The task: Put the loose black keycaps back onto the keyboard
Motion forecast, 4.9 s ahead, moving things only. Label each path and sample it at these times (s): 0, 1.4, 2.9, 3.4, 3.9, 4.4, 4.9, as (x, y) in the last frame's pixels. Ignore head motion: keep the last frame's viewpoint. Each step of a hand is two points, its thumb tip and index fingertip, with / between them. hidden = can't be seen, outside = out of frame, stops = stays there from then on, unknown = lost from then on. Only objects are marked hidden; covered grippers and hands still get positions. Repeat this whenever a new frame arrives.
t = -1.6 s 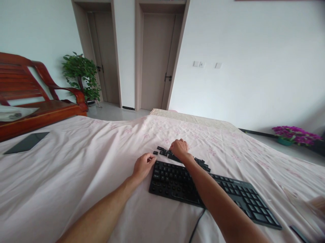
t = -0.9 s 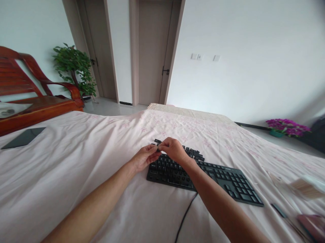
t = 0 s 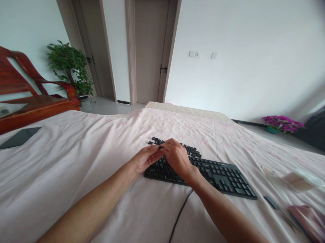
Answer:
black keycap: hidden hidden hidden hidden (154, 146) (156, 146) (166, 152)
left hand: (158, 147)/(159, 147) (151, 146)/(151, 147) (150, 147)/(152, 148) (150, 147)/(152, 148) (153, 144)/(152, 147) (155, 143)/(155, 146) (155, 143)/(157, 145)
right hand: (163, 148)/(161, 149) (167, 167)/(167, 171) (169, 140)/(171, 140) (169, 138)/(168, 139) (156, 147)/(154, 147) (158, 147)/(155, 144) (167, 153)/(166, 154)

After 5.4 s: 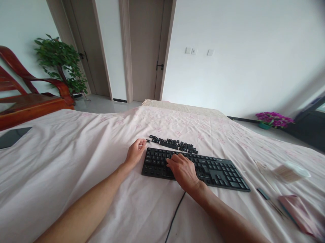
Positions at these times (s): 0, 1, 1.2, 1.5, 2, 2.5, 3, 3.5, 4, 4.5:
thin cotton swab: hidden hidden hidden hidden (175, 139) (171, 141) (167, 143) (162, 146) hidden hidden
left hand: (147, 144)/(147, 142) (147, 145)/(148, 144) (147, 146)/(148, 145) (148, 147)/(150, 146) (148, 147)/(150, 146) (148, 147)/(149, 146) (152, 140)/(152, 142) (154, 142)/(155, 144) (150, 144)/(150, 143) (149, 148)/(149, 145)
right hand: (169, 165)/(170, 166) (168, 165)/(168, 166) (170, 166)/(167, 165) (174, 170)/(166, 166) (175, 138)/(172, 138) (169, 137)/(169, 138) (154, 141)/(153, 142) (157, 144)/(154, 142) (173, 160)/(170, 159) (172, 166)/(171, 165)

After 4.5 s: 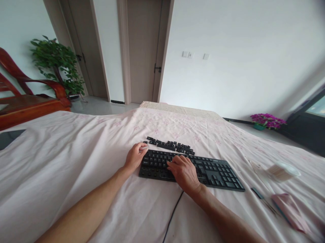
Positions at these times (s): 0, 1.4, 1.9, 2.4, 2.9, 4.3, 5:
thin cotton swab: hidden (174, 142) (166, 145) (155, 149) (159, 148) hidden (175, 146)
left hand: (147, 149)/(147, 146) (147, 149)/(149, 148) (147, 149)/(148, 147) (150, 143)/(150, 145) (152, 144)/(151, 146) (148, 150)/(148, 147) (148, 149)/(149, 147)
right hand: (169, 167)/(168, 166) (174, 141)/(172, 141) (168, 140)/(168, 140) (152, 143)/(151, 146) (154, 147)/(153, 146) (174, 168)/(174, 169) (180, 149)/(173, 149)

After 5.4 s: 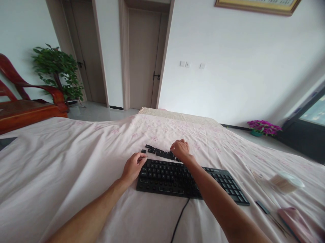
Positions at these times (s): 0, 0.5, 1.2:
thin cotton swab: (173, 148) (160, 150) hidden
left hand: (145, 159)/(147, 158) (149, 153)/(151, 154) (153, 155)/(154, 159)
right hand: (173, 149)/(172, 150) (156, 152)/(156, 152) (156, 159)/(154, 159)

